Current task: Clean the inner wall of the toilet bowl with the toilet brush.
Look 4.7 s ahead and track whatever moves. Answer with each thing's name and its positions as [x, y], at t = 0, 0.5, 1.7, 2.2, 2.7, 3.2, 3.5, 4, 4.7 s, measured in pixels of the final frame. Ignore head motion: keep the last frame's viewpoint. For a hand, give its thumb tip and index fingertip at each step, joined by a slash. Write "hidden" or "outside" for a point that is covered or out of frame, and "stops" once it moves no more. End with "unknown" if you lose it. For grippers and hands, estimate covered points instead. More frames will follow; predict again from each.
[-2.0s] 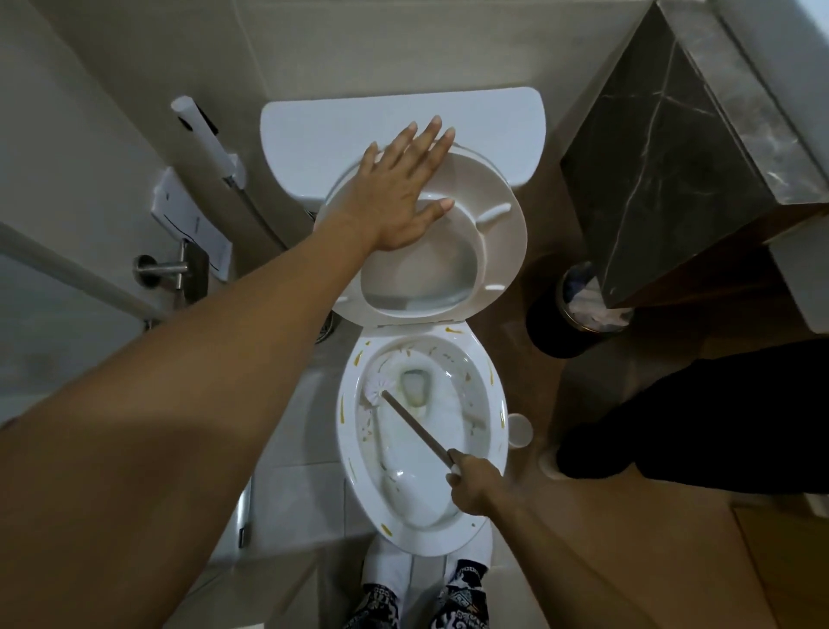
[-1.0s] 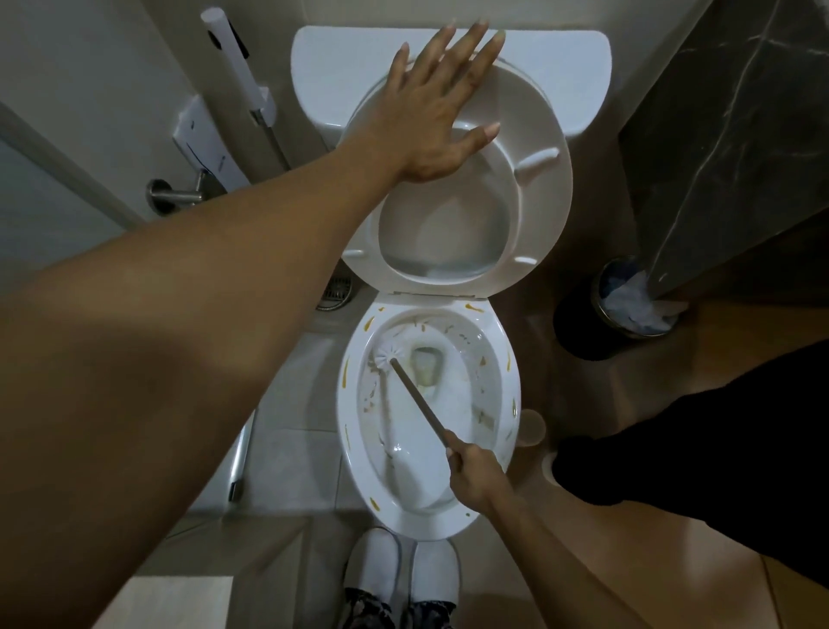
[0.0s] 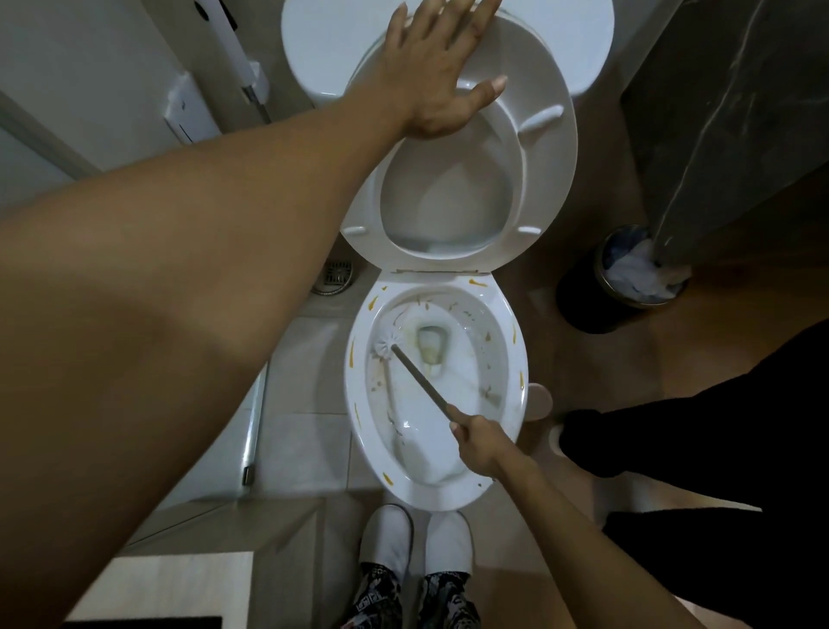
toilet brush with white bristles and grey handle: [429, 389] [428, 393] [445, 413] [448, 411] [443, 399] [440, 385] [444, 405] [439, 397] [455, 413]
right hand: [455, 421]/[448, 403] [456, 417]/[445, 408] [478, 421]/[466, 415] [482, 421]/[467, 418] [477, 403]/[465, 398] [467, 397]/[457, 391] [473, 408]/[463, 408] [471, 404]/[459, 404] [491, 412]/[477, 407]

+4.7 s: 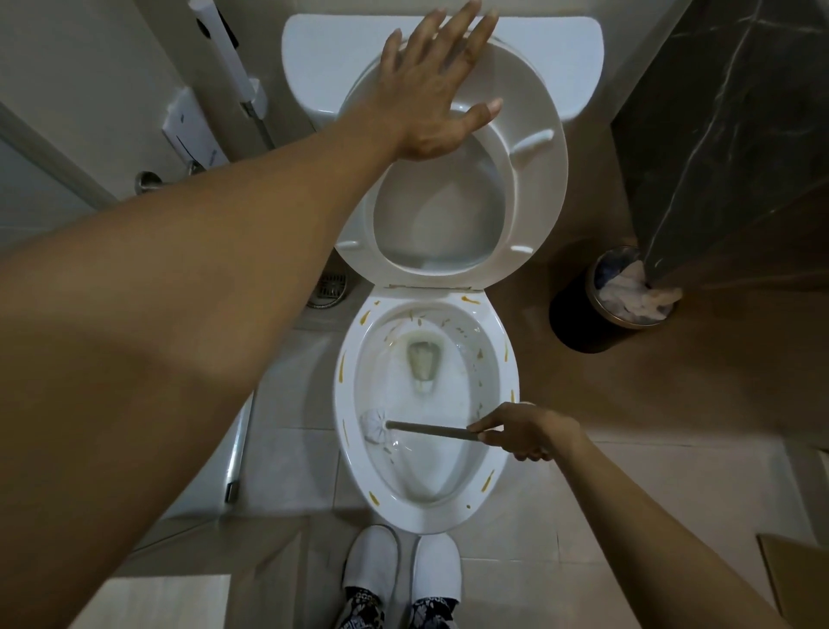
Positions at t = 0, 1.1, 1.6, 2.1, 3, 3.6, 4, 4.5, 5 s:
toilet brush with white bristles and grey handle: [443, 432] [464, 451] [474, 447] [468, 437] [441, 369] [462, 368] [467, 366] [463, 371] [443, 372]
right hand: [480, 432]/[466, 426] [507, 433]/[499, 431] [520, 437]/[502, 437] [501, 434]/[498, 434] [471, 387]/[460, 383] [486, 398]/[482, 393] [490, 395]/[487, 393] [479, 400]/[480, 403] [465, 400]/[463, 400]

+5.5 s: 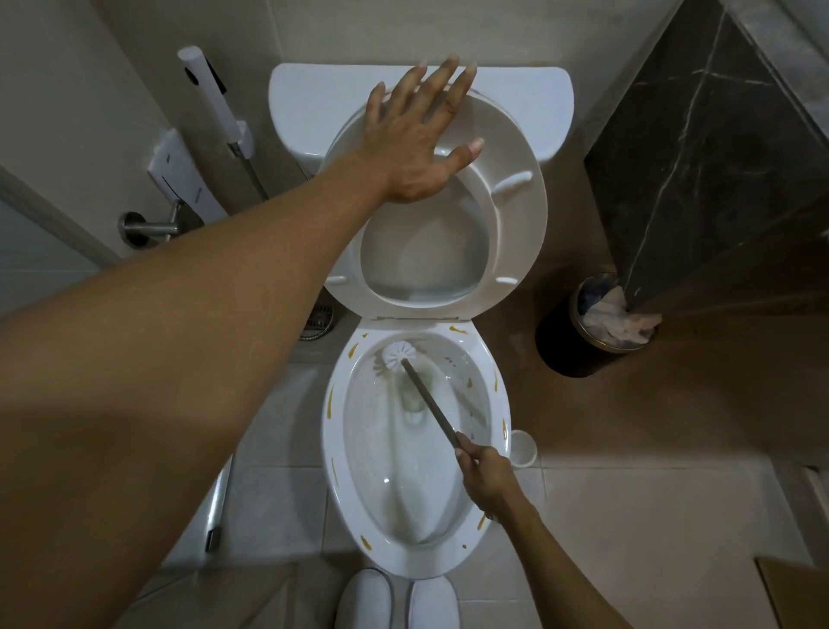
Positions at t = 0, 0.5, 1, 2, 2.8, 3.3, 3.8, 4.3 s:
toilet brush with white bristles and grey handle: [435, 410] [446, 405] [424, 432] [434, 429] [429, 441] [439, 450] [450, 482] [474, 472]
right hand: [463, 446]/[456, 437] [469, 434]/[465, 424] [459, 437]/[448, 430] [466, 431]/[471, 446] [464, 438]/[465, 441] [472, 447]/[471, 452] [488, 470]/[485, 470] [512, 462]/[505, 463]

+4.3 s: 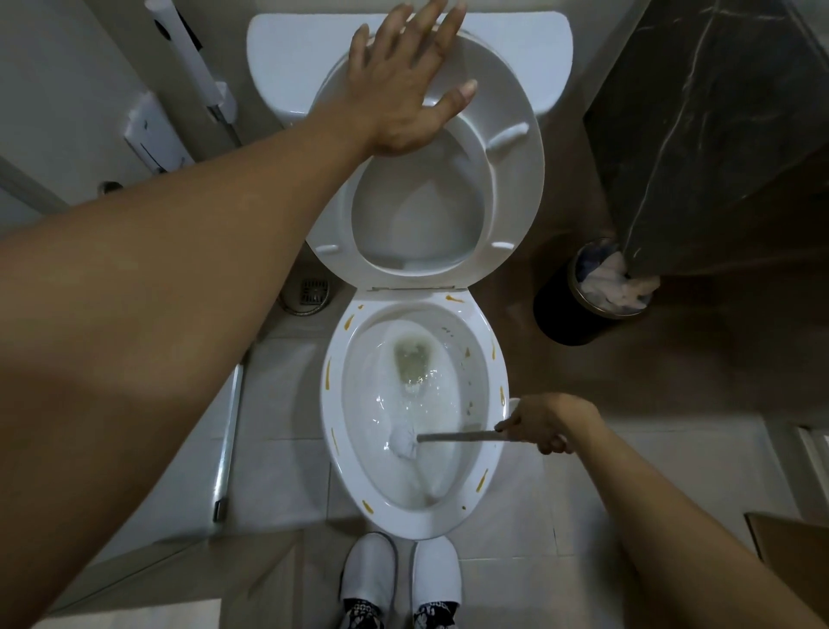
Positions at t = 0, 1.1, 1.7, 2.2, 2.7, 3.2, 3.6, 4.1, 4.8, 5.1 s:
toilet brush with white bristles and grey handle: [471, 436] [497, 414] [495, 410] [488, 359] [458, 356] [455, 367] [427, 380] [438, 380] [485, 403] [483, 376]
right hand: [510, 425]/[503, 426] [536, 399]/[542, 406] [535, 395]/[540, 399] [514, 368]/[522, 365] [495, 369]/[489, 366] [482, 387]/[476, 381] [449, 412]/[447, 398] [464, 413]/[461, 401] [514, 434]/[504, 423] [518, 405]/[511, 410]

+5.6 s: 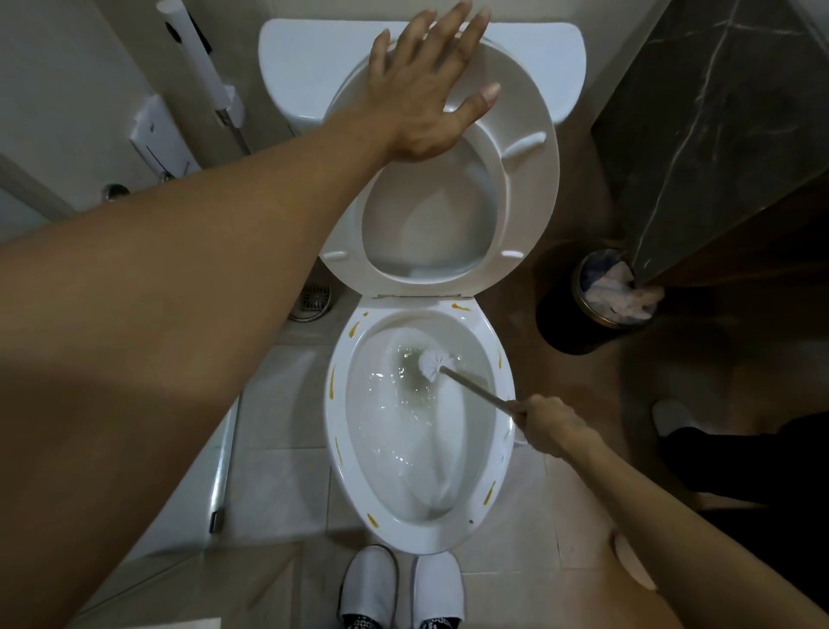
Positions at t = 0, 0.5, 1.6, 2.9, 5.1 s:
toilet brush with white bristles and grey handle: [484, 394] [488, 397] [509, 413] [515, 395] [448, 417]
right hand: [516, 408]/[516, 411] [526, 404]/[524, 405] [548, 406]/[551, 409] [551, 396]/[554, 399] [476, 435]/[478, 432]

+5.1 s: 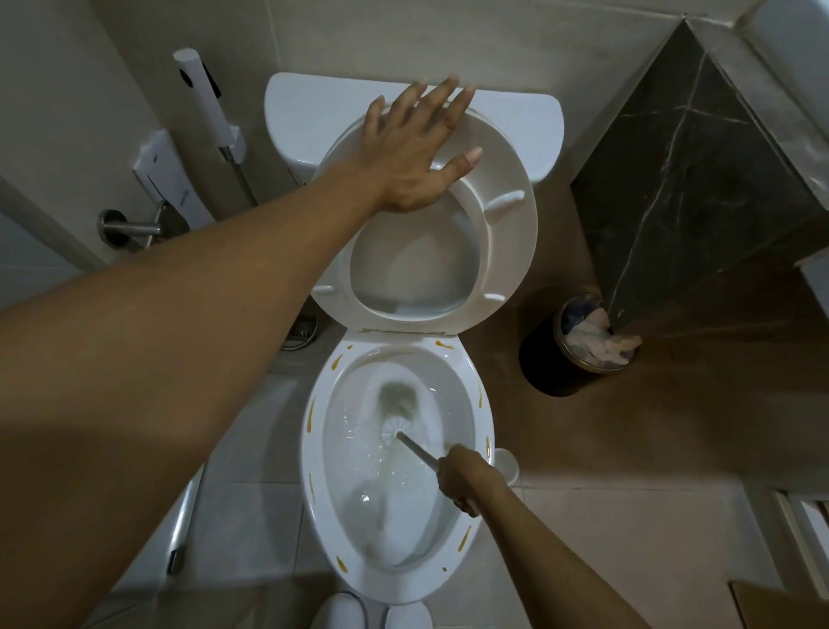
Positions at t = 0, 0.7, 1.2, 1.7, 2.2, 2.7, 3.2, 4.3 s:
toilet brush with white bristles and grey handle: [425, 457] [435, 481] [430, 472] [422, 468] [418, 454] [402, 454] [444, 420] [406, 423]
right hand: [453, 477]/[455, 473] [455, 501]/[452, 516] [451, 488]/[445, 502] [458, 481]/[445, 472] [452, 462]/[440, 461] [439, 460]/[427, 458] [470, 437]/[464, 440] [436, 442]/[428, 434]

